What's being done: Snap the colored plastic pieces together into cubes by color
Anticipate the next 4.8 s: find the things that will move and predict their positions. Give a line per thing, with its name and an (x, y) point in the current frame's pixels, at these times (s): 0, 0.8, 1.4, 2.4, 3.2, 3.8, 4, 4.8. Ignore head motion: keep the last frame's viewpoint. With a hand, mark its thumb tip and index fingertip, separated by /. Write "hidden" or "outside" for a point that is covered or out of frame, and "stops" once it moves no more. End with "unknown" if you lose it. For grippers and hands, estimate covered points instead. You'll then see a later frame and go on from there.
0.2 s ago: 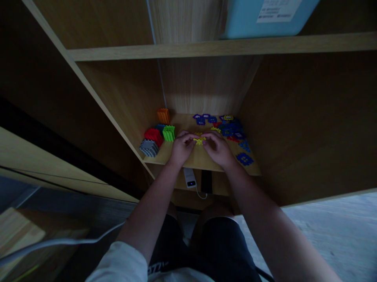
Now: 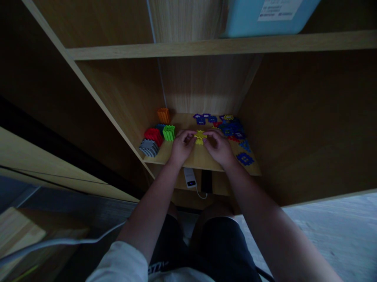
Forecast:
yellow square plastic piece: (217, 129) (217, 129) (217, 129) (217, 129) (217, 129) (217, 129) (217, 129) (211, 136)
right hand: (204, 139)/(203, 136) (203, 140)/(203, 136) (203, 140)/(202, 135) (205, 142)/(203, 134) (208, 142)/(206, 138) (209, 142)/(207, 138) (212, 141)/(209, 135) (215, 140)/(214, 139)

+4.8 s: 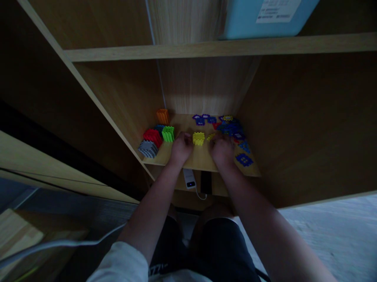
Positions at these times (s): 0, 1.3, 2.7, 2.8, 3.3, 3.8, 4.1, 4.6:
yellow square plastic piece: (211, 137) (198, 136) stops
right hand: (214, 141)/(214, 140) (203, 142)/(202, 141) (201, 140)/(204, 133) (201, 141)/(204, 133) (202, 140)/(204, 134) (205, 142)/(206, 134) stops

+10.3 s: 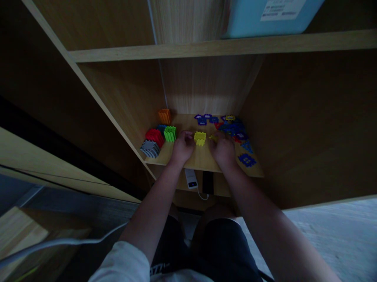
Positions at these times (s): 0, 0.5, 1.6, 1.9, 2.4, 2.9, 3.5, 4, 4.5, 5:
yellow square plastic piece: (213, 138) (204, 140) (201, 139) (201, 139) (202, 139) (200, 140) (202, 133) (201, 134) stops
left hand: (191, 141)/(192, 135) (199, 140)/(201, 137) (200, 140)/(202, 139) (199, 141)/(203, 139) (201, 140)/(201, 140) (198, 141)/(203, 139) (194, 140)/(195, 133) stops
right hand: (212, 139)/(213, 136) (203, 144)/(205, 141) (203, 143)/(202, 138) (205, 142)/(202, 139) (205, 141)/(203, 139) (202, 144)/(201, 138) (207, 137)/(208, 133) (204, 139)/(205, 135) stops

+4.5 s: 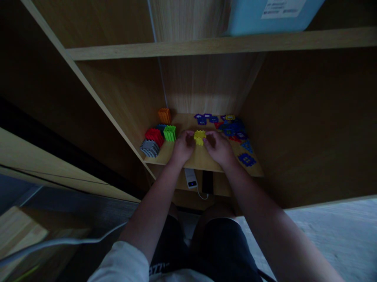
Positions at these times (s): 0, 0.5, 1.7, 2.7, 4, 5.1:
yellow square plastic piece: hidden hidden hidden hidden (222, 130) (203, 139)
left hand: (192, 141)/(194, 134) (192, 141)/(194, 134) (190, 139)/(192, 135) (189, 140)/(192, 136) (188, 139)/(190, 134) (201, 140)/(201, 138)
right hand: (204, 139)/(204, 135) (203, 139)/(204, 135) (218, 135)/(215, 135) (224, 139)/(244, 130) (225, 134)/(220, 127) (207, 142)/(206, 141)

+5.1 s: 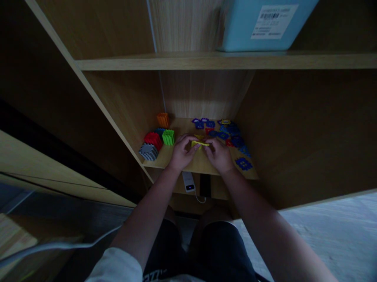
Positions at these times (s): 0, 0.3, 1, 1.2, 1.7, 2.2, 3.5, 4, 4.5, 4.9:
yellow toothed plastic frame piece: (226, 121) (226, 121) (226, 121) (226, 121) (226, 121) (226, 121) (226, 121) (226, 121) (221, 121) (217, 120)
left hand: (199, 144)/(198, 142) (199, 144)/(200, 144) (199, 143)/(199, 143) (197, 142)/(198, 142) (194, 142)/(197, 142) (190, 142)/(190, 137) stops
right hand: (204, 146)/(203, 145) (203, 146)/(202, 144) (203, 144)/(202, 144) (201, 146)/(200, 143) (203, 145)/(199, 142) (202, 141)/(206, 135) (203, 141)/(205, 135) (222, 130)/(223, 128) unknown

